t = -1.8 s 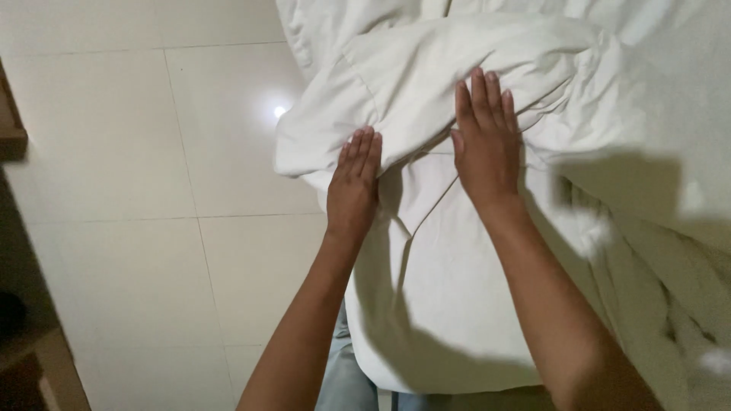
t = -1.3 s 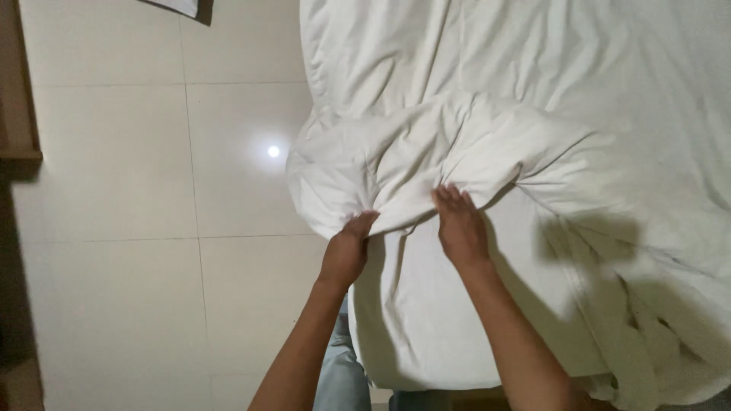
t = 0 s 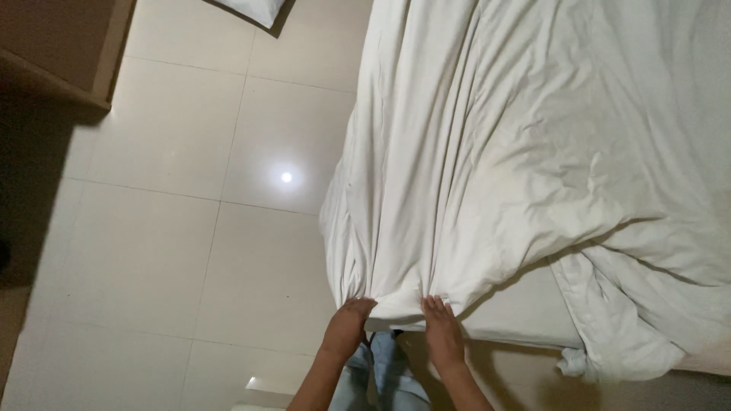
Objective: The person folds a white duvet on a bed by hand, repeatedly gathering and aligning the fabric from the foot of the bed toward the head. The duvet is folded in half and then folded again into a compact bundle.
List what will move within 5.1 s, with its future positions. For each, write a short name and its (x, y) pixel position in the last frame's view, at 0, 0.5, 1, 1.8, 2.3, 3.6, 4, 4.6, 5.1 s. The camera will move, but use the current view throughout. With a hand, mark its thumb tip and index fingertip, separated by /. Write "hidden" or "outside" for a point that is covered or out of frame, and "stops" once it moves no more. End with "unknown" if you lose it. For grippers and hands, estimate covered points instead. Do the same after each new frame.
white duvet: (514, 148) (543, 148) (556, 140) (552, 131) (541, 110) (504, 119) (517, 153) (546, 174) (551, 192)
left hand: (358, 322)/(373, 302) (403, 316)/(404, 284) (478, 293)/(473, 254) (464, 233)/(474, 201) (461, 156)/(468, 128) (460, 161)/(465, 135) (469, 208)/(462, 187) (464, 261)/(469, 243) (469, 313)/(472, 298)
right hand: (435, 319)/(426, 298) (456, 305)/(455, 281) (527, 265)/(533, 236) (561, 214)/(560, 177) (555, 135)/(547, 102) (524, 140)/(520, 118) (508, 199)/(496, 178) (524, 255)/(507, 233) (523, 313)/(508, 292)

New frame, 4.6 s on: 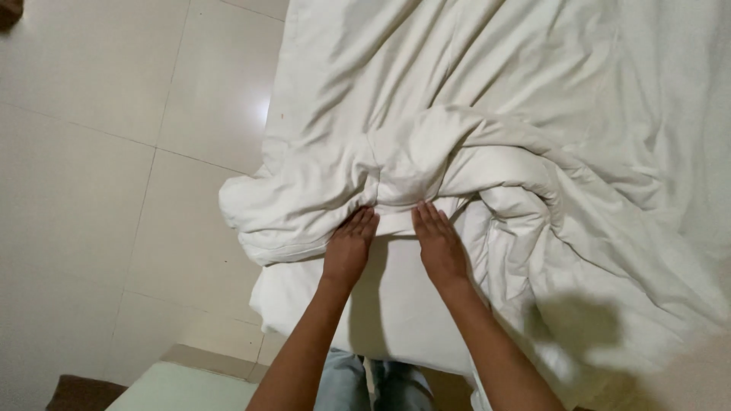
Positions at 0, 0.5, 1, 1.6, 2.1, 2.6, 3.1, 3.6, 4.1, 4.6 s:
white duvet: (468, 143) (474, 166) (500, 140) (501, 118) (484, 118) (505, 85) (535, 83) (685, 63) (591, 42) (566, 63)
left hand: (362, 233)/(373, 215) (360, 293)/(368, 277) (369, 316)/(375, 303) (390, 332)/(395, 320) (416, 371)/(412, 338) (419, 375)/(423, 342) (481, 321)/(480, 287) (608, 332)/(606, 290) (573, 287)/(582, 237) (556, 269)/(537, 217)
right hand: (431, 235)/(417, 208) (421, 300)/(409, 275) (422, 329)/(414, 297) (452, 335)/(435, 313) (454, 361)/(441, 340) (481, 373)/(466, 351) (558, 328)/(563, 292) (687, 373)/(730, 314) (685, 301)/(712, 262) (702, 253)/(692, 220)

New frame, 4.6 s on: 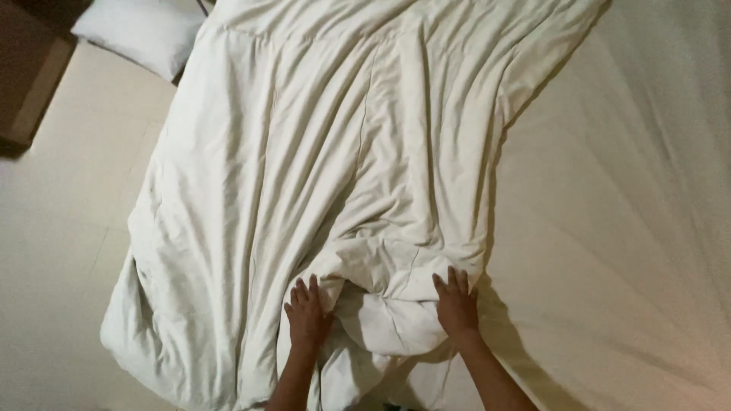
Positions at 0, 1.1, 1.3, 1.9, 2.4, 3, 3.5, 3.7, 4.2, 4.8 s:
white duvet: (326, 177) (313, 162) (325, 159) (320, 162) (331, 160) (315, 174) (317, 208) (303, 224) (289, 235) (322, 254)
left hand: (331, 311)/(312, 273) (338, 326)/(347, 299) (337, 326)/(347, 301) (327, 346)/(339, 320) (333, 352)/(343, 328) (345, 376)/(343, 344) (371, 347)/(368, 319) (377, 358)/(374, 328) (389, 384)/(386, 350) (422, 405)/(413, 372)
right hand: (444, 300)/(437, 276) (458, 311)/(442, 297) (463, 318)/(447, 302) (481, 338)/(464, 321) (493, 351)/(471, 330) (481, 346)/(466, 332) (439, 336)/(441, 310) (442, 351)/(446, 325) (448, 377)/(455, 346) (484, 398)/(485, 365)

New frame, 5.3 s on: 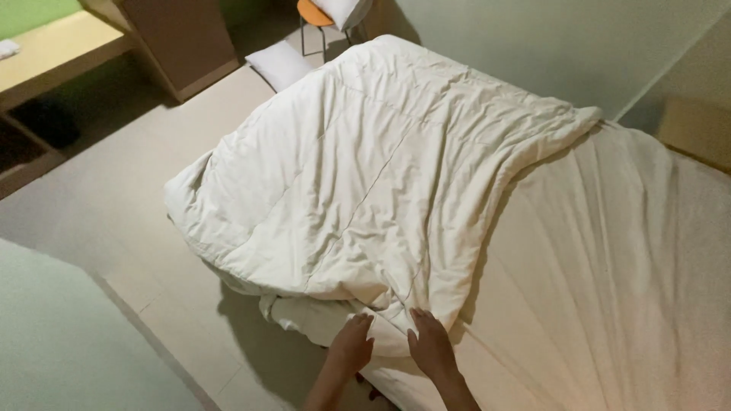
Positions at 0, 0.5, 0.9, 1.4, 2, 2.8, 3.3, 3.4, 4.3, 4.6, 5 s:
white duvet: (354, 188) (350, 204) (349, 222) (354, 243) (368, 232) (339, 240) (340, 240) (338, 239) (336, 262) (340, 260) (341, 253)
left hand: (370, 340)/(369, 317) (360, 290)/(350, 270) (353, 266)/(339, 248) (352, 262)/(344, 248) (355, 275)/(350, 259) (362, 272)/(358, 254) (365, 280)/(360, 259) (365, 282)/(360, 261) (359, 345)/(353, 319) (356, 334)/(351, 312) (357, 331)/(358, 314)
right hand: (408, 333)/(413, 312) (381, 293)/(384, 275) (370, 262)/(373, 247) (373, 256)/(374, 244) (372, 269)/(385, 256) (377, 269)/(385, 256) (373, 277)/(390, 257) (373, 277)/(390, 257) (366, 343)/(378, 314) (368, 338)/(373, 317) (373, 334)/(375, 317)

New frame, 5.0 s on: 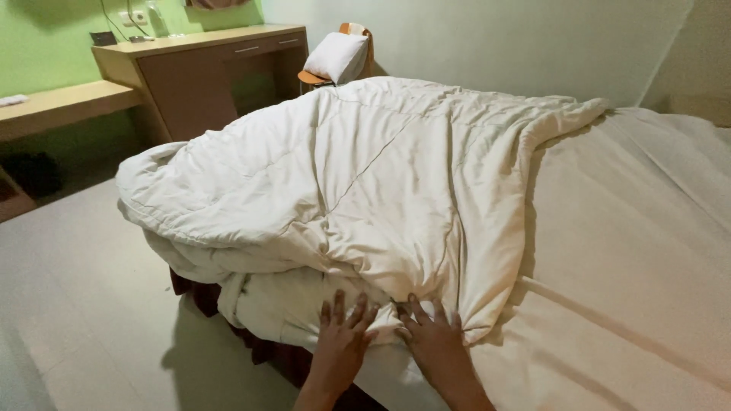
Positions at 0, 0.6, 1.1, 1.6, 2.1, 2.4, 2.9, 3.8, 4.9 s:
white duvet: (348, 200) (346, 206) (356, 202) (358, 203) (356, 207) (356, 211) (350, 217) (347, 217) (342, 215)
left hand: (372, 329)/(374, 299) (383, 348)/(377, 316) (340, 322)/(315, 272) (334, 311)/(321, 289) (370, 342)/(351, 314) (388, 359)/(367, 325) (403, 379)/(370, 338) (324, 312)/(331, 281) (308, 378)/(325, 351)
right hand: (398, 330)/(400, 306) (408, 342)/(409, 312) (337, 322)/(344, 281) (338, 312)/(343, 288) (380, 341)/(370, 307) (400, 355)/(385, 314) (411, 373)/(396, 330) (367, 325)/(350, 297) (358, 395)/(343, 367)

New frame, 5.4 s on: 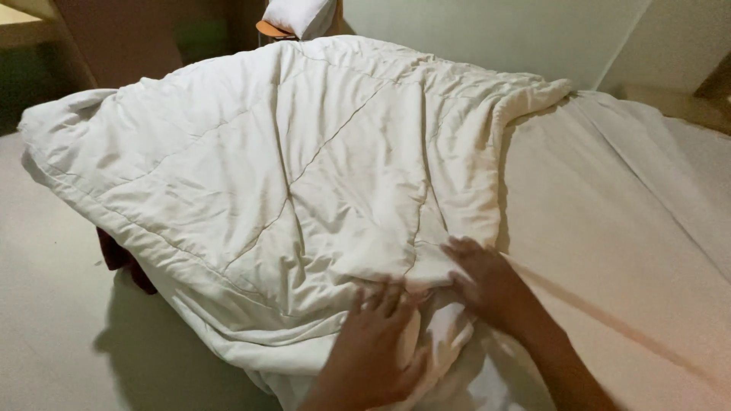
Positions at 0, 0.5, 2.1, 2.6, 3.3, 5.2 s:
white duvet: (308, 194) (318, 194) (330, 196) (325, 199) (323, 197) (320, 190)
left hand: (425, 349)/(413, 289) (474, 318)/(448, 282) unknown
right hand: (452, 279)/(441, 252) (484, 260)/(471, 240) (524, 304)/(506, 272) (419, 274)/(418, 252) (429, 274)/(426, 255) (476, 368)/(462, 338)

